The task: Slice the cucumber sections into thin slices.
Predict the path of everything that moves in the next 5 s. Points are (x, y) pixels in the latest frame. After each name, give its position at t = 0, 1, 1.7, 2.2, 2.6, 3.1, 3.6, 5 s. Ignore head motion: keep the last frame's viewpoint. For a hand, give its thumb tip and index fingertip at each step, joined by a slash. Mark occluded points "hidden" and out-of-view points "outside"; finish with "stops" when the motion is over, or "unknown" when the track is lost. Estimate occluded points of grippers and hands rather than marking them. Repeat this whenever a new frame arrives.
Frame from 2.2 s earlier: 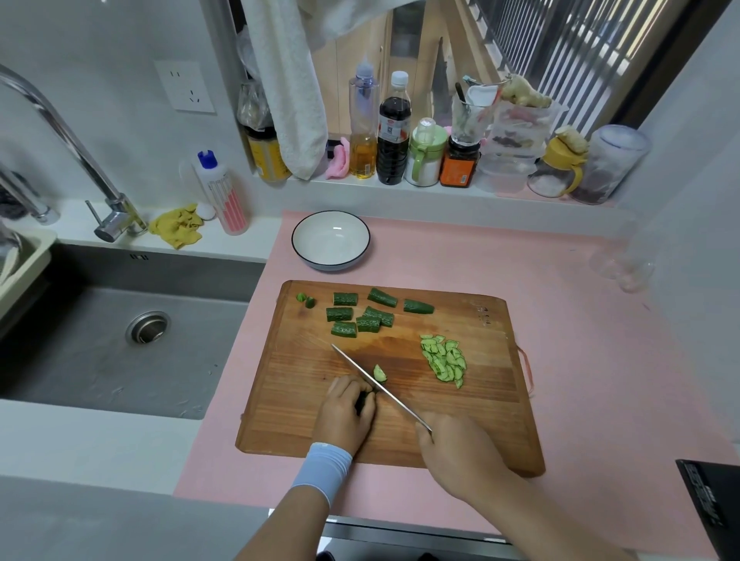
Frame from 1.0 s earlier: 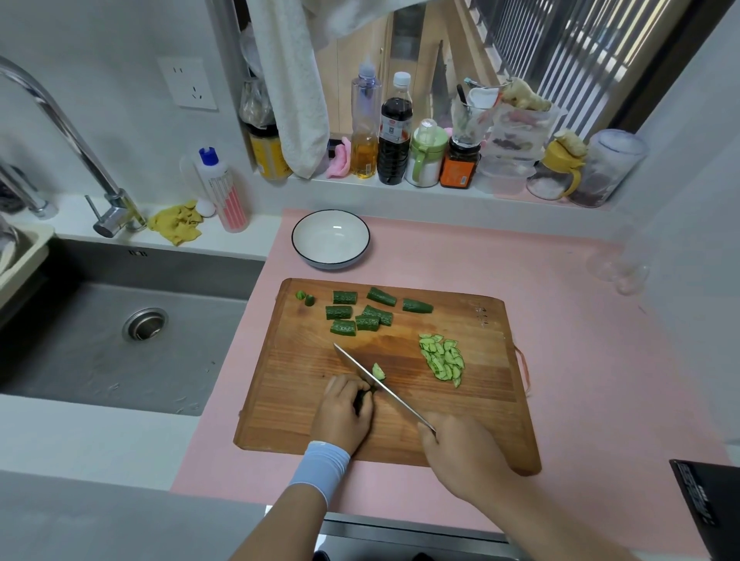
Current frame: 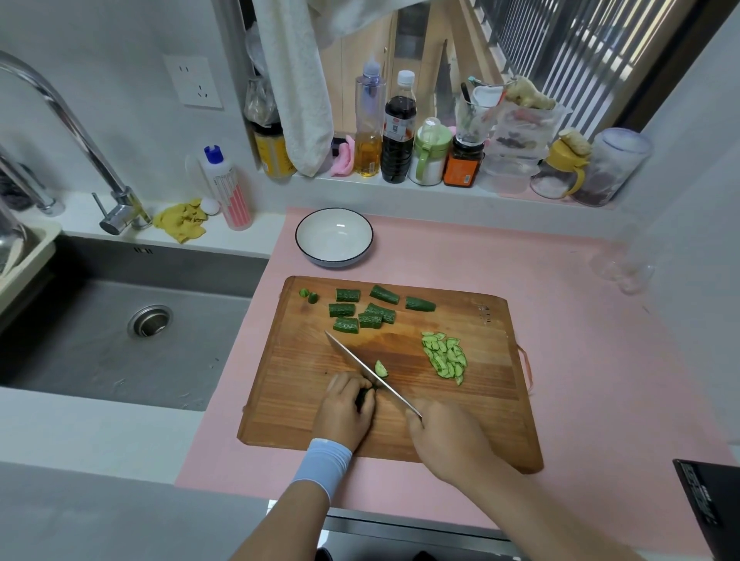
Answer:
steel cleaver: (372, 374) (369, 370) (384, 386) (366, 370) (366, 376) (375, 384) (364, 371) (362, 371)
right hand: (411, 410)/(418, 434) (406, 406)/(407, 423) (423, 422)/(433, 448) (403, 404)/(405, 422) (404, 408)/(396, 413) (413, 419)/(425, 443) (401, 406)/(403, 422) (398, 404)/(399, 419)

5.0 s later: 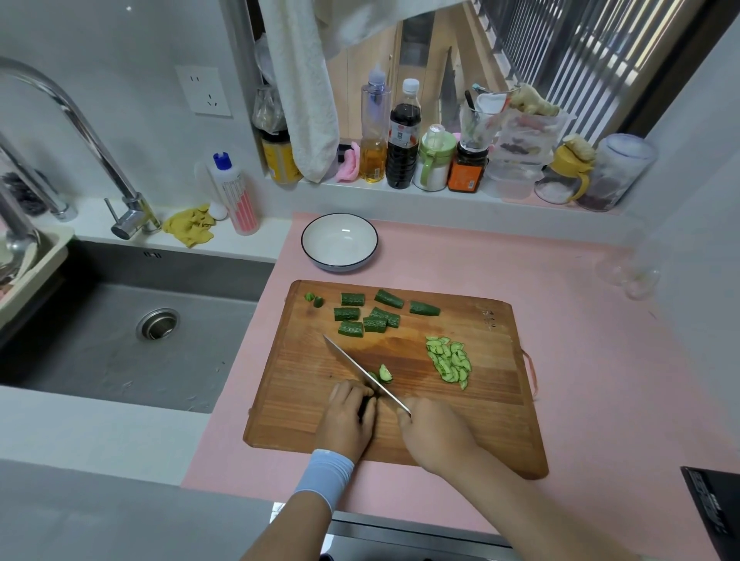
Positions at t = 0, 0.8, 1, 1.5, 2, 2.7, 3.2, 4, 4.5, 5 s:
right hand: (402, 408)/(403, 423) (412, 418)/(423, 441) (404, 412)/(410, 432) (408, 415)/(415, 439) (411, 420)/(422, 442) (406, 416)/(410, 435) (412, 421)/(422, 442) (406, 422)/(415, 444) (403, 420)/(413, 441) (401, 418)/(403, 435)

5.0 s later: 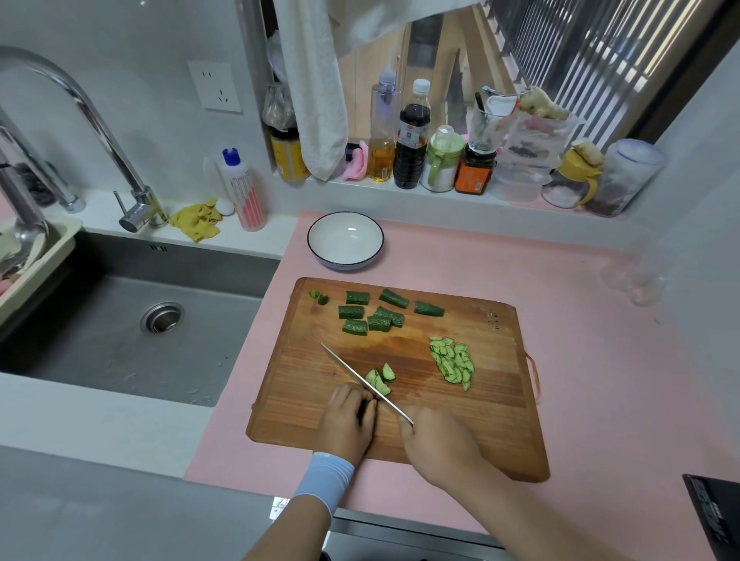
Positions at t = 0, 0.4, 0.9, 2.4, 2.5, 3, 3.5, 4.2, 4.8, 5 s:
steel cleaver: (367, 383) (377, 390) (369, 382) (365, 382) (368, 384) (369, 387) (366, 383) (369, 388) (369, 387) (379, 394)
right hand: (404, 417)/(406, 433) (416, 423)/(428, 447) (406, 417)/(415, 438) (402, 414)/(409, 433) (406, 417)/(417, 442) (408, 421)/(420, 444) (404, 416)/(415, 438) (406, 421)/(418, 444) (409, 420)/(420, 445) (417, 428)/(429, 453)

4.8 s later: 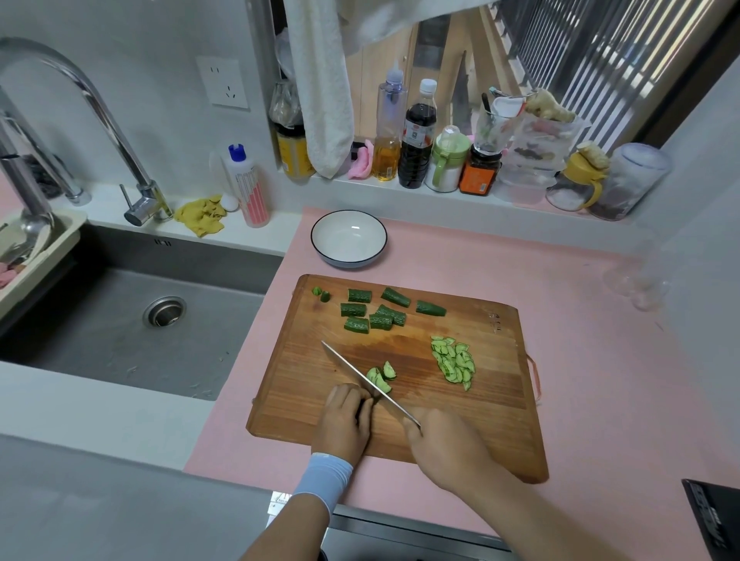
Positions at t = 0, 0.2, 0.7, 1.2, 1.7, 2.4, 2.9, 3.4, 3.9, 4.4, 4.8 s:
steel cleaver: (370, 384) (379, 391) (376, 388) (362, 378) (371, 386) (367, 385) (363, 384) (359, 382) (386, 344) (407, 378) (409, 384)
small bunch of cucumber slices: (382, 377) (382, 377) (382, 377) (382, 377) (382, 377) (382, 377) (382, 377) (382, 377) (381, 386) (403, 365) (414, 369)
left hand: (366, 401)/(366, 403) (366, 402)/(366, 404) (366, 397)/(366, 402) (366, 398)/(366, 402) (365, 398)/(365, 402) (365, 399)/(366, 401) (362, 400)/(364, 403) (361, 405)/(363, 405) (364, 391)/(368, 383) (392, 366)/(394, 351) (413, 347)/(409, 337)
right hand: (409, 417)/(420, 442) (417, 425)/(429, 451) (413, 424)/(425, 449) (398, 412)/(406, 434) (410, 420)/(424, 447) (407, 416)/(419, 439) (402, 415)/(408, 435) (395, 414)/(396, 432) (417, 380)/(412, 399) (454, 432)/(435, 393) (465, 437)/(437, 397)

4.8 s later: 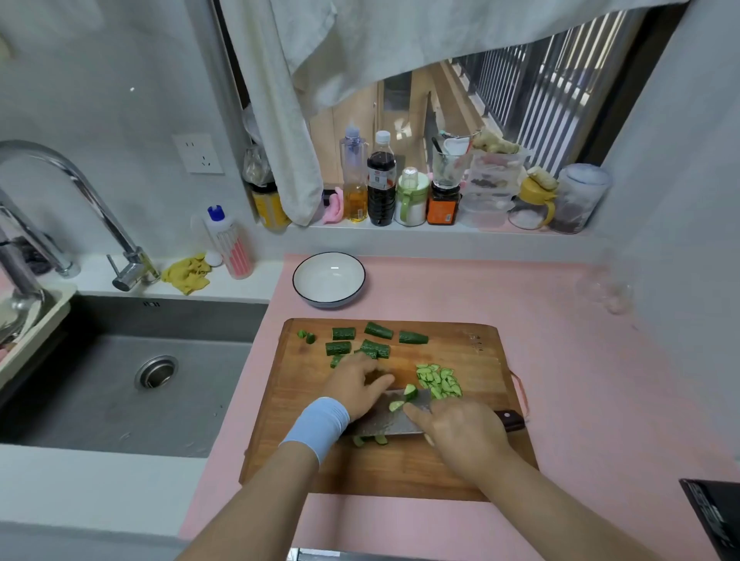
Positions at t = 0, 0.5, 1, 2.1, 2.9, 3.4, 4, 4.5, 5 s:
steel cleaver: (395, 416) (395, 416) (386, 418) (401, 393) (450, 350) (443, 344) (414, 360) (386, 409) (444, 377)
small bunch of cucumber slices: (399, 400) (394, 397) (385, 393) (377, 423) (377, 423) (377, 423) (392, 396) (394, 390) (417, 391)
left hand: (394, 378)/(390, 369) (382, 367)/(385, 366) (387, 400)/(375, 392) (312, 364)/(327, 358) (412, 374)/(415, 370) (381, 361)/(382, 357) (403, 422)/(392, 395) (321, 391)/(328, 383) (375, 378)/(378, 356)
right hand: (455, 463)/(423, 425) (447, 438)/(422, 415) (445, 424)/(415, 408) (453, 400)/(434, 388) (483, 385)/(469, 384) (477, 378)/(465, 387) (447, 400)/(439, 410) (414, 439)/(413, 461) (470, 406)/(466, 427)

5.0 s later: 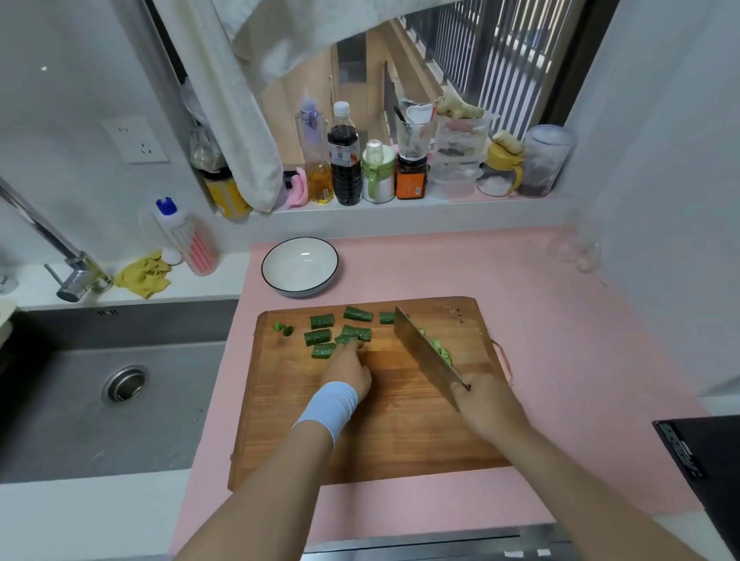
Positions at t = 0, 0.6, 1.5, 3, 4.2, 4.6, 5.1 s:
steel cleaver: (428, 355) (440, 315) (345, 381) (345, 385) (343, 396) stops
tapered cucumber section: (387, 318) (398, 319) (338, 403) (338, 403) (337, 409) stops
small bunch of cucumber slices: (402, 372) (427, 370) stops
left hand: (358, 364)/(359, 341) (388, 320)/(396, 308) (339, 406)/(334, 405) (346, 402)/(342, 401) (342, 401)/(342, 395) (344, 403)/(341, 404) (341, 404)/(339, 408)
right hand: (456, 381)/(454, 403) (463, 347)/(465, 370) (388, 398)/(383, 407) (383, 403)/(381, 410) (384, 410)/(371, 396) (382, 409)/(382, 417) (379, 411)/(370, 404)

